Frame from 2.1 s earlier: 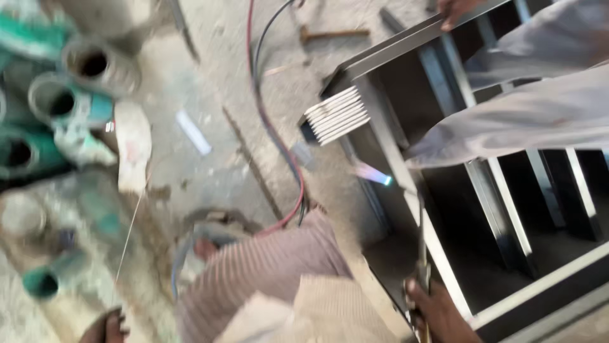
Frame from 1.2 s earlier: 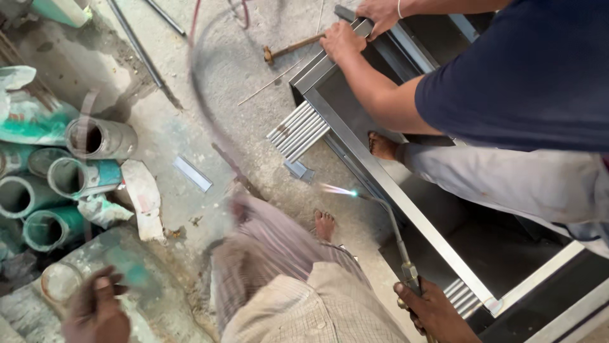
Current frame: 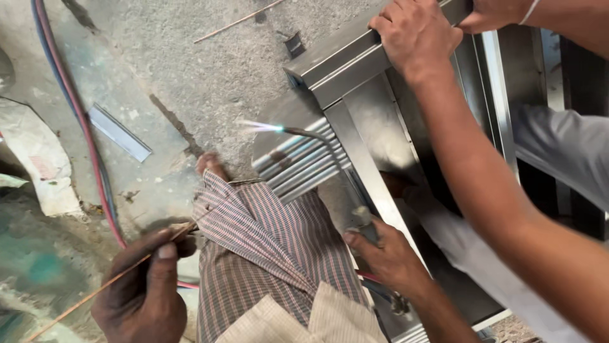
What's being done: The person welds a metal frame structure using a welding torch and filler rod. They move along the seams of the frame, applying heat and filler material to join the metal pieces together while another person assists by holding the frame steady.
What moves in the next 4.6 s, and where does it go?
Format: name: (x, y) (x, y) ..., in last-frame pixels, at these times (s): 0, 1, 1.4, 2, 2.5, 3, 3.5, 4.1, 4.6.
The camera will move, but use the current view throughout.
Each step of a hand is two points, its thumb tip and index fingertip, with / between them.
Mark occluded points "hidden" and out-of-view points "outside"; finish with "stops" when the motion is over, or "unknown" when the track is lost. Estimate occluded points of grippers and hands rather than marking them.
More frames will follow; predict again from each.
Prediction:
gas welding torch: (362, 212) (399, 207) (406, 206) (410, 218) (399, 210) (375, 213) stops
thin copper filler rod: (133, 266) (207, 168) (204, 168) (211, 179) (193, 177) (208, 163) (200, 155) stops
left hand: (165, 244)/(163, 232) (258, 150)/(260, 135) (230, 164)/(232, 150) (269, 152)/(273, 138) (212, 171)/(215, 161) (257, 147)/(258, 134) (248, 142)/(249, 129) stops
right hand: (348, 233)/(355, 236) (379, 224)/(387, 238) (382, 222)/(388, 239) (387, 230)/(392, 245) (375, 226)/(378, 243) (355, 228)/(358, 247) (348, 226)/(354, 244) stops

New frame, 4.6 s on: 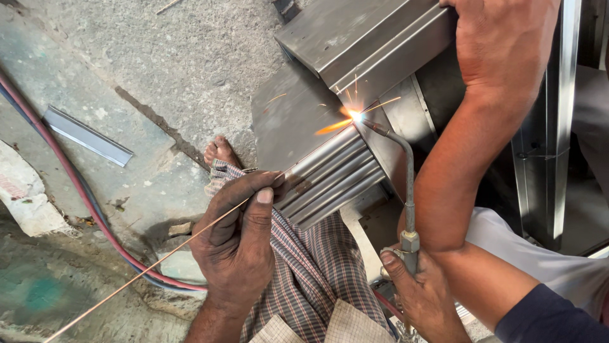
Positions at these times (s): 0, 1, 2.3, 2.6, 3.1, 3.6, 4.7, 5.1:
gas welding torch: (410, 232) (408, 231) (402, 255) (392, 260) (387, 262) (378, 261) (388, 249) (422, 234)
thin copper filler rod: (202, 232) (202, 231) (202, 236) (196, 228) (204, 240) (192, 249) (255, 272) (276, 252)
left hand: (266, 197)/(268, 180) (265, 195)/(268, 179) (232, 219)/(237, 207) (183, 241)/(186, 229) (178, 266)/(189, 245) (169, 284)/(162, 267) (242, 292)/(239, 273) (262, 270)/(264, 248)
right hand: (386, 253)/(390, 265) (384, 253)/(387, 268) (382, 275)/(385, 278) (376, 284)/(376, 282) (372, 286)/(373, 281) (364, 290)/(369, 282) (379, 275)/(374, 265) (410, 257)/(404, 256)

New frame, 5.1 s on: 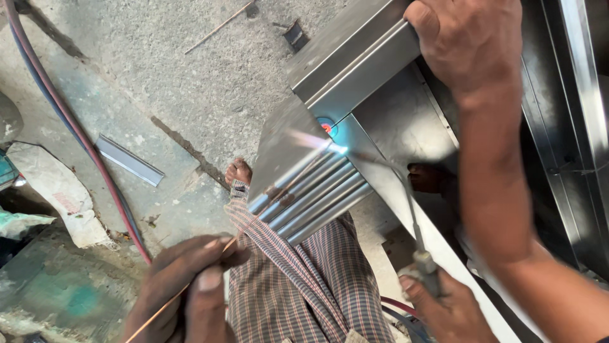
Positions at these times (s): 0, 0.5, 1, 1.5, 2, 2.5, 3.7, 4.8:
gas welding torch: (422, 253) (445, 222) (431, 219) (425, 215) stops
thin copper filler rod: (221, 252) (218, 217) (235, 214) (242, 205) (247, 203) (247, 202) (246, 199) (241, 195)
left hand: (203, 267)/(208, 246) (233, 208)/(235, 196) (261, 198)/(264, 180) (265, 194)/(269, 177) (265, 192)/(269, 174) (266, 190)/(270, 172) (267, 188)/(272, 174) (264, 182)/(268, 166)
right hand: (407, 278)/(404, 278) (419, 248)/(421, 258) (411, 243)/(416, 257) (408, 237)/(410, 250) (406, 236)/(409, 249) stops

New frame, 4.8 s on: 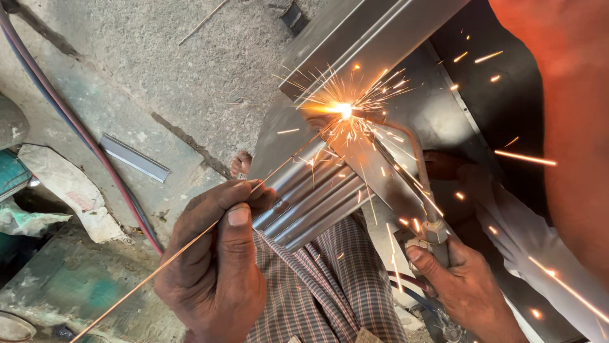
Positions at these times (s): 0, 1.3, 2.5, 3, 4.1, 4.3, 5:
gas welding torch: (433, 223) (431, 225) (440, 238) (435, 230) (431, 225) stops
thin copper filler rod: (209, 229) (212, 229) (173, 233) (222, 235) (236, 230) stops
left hand: (237, 210)/(242, 192) (235, 219)/(239, 203) (205, 222)/(204, 204) (242, 227)/(241, 209) (253, 221)/(254, 205) stops
right hand: (411, 247)/(414, 255) (410, 251)/(413, 260) (417, 259)/(418, 263) (413, 252)/(413, 263) (410, 246)/(412, 259) stops

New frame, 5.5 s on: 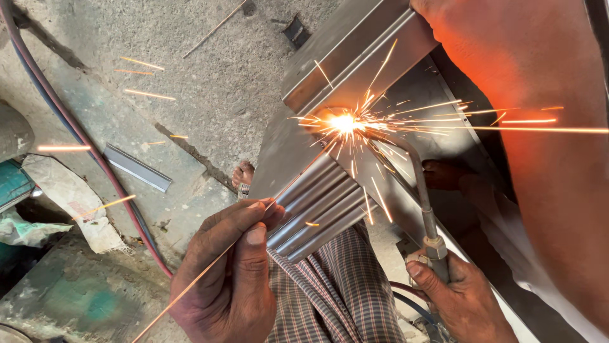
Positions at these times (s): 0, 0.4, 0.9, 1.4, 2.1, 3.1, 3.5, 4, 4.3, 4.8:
gas welding torch: (433, 238) (433, 237) (429, 259) (421, 260) (455, 236) (451, 234) (449, 233) (476, 253) stops
thin copper filler rod: (237, 239) (237, 240) (226, 230) (238, 231) (273, 230) (270, 216) (268, 217) (265, 213) stops
left hand: (255, 228)/(254, 210) (254, 228)/(253, 212) (215, 242)/(213, 224) (210, 263)/(213, 244) (259, 251)/(257, 239) (256, 233)/(256, 219) (252, 232)/(256, 217) (250, 231)/(253, 215) stops
right hand: (411, 260)/(413, 267) (410, 257)/(412, 267) (397, 251)/(398, 250) (432, 11)/(422, 17) outside (452, 0)/outside (459, 10)/(430, 2) (443, 272)/(453, 276) (456, 282)/(469, 289) (457, 285)/(467, 290)

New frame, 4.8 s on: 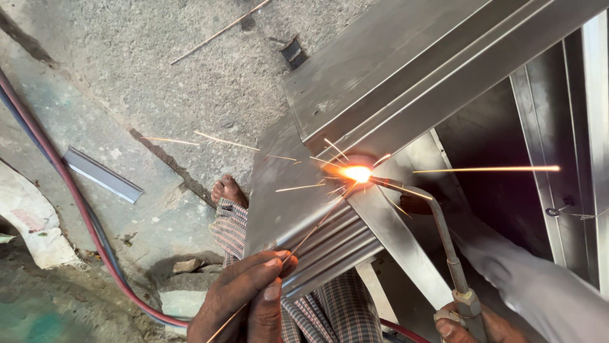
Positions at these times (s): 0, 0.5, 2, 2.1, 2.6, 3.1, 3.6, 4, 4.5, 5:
left hand: (268, 280)/(271, 264) (268, 279)/(270, 264) (270, 271)/(272, 261) (271, 273)/(273, 261) (272, 273)/(275, 261) (272, 273)/(275, 262) (276, 274)/(276, 262) (283, 268)/(284, 258) (277, 275)/(278, 263) (278, 287)/(288, 285)
right hand: (443, 319)/(452, 322) (443, 319)/(447, 321) (450, 321)/(446, 300) (451, 322)/(450, 299) (445, 322)/(447, 294) (445, 320)/(449, 306) (462, 311)/(437, 311) (448, 324)/(449, 302) (444, 322)/(450, 313) (443, 319)/(449, 304)

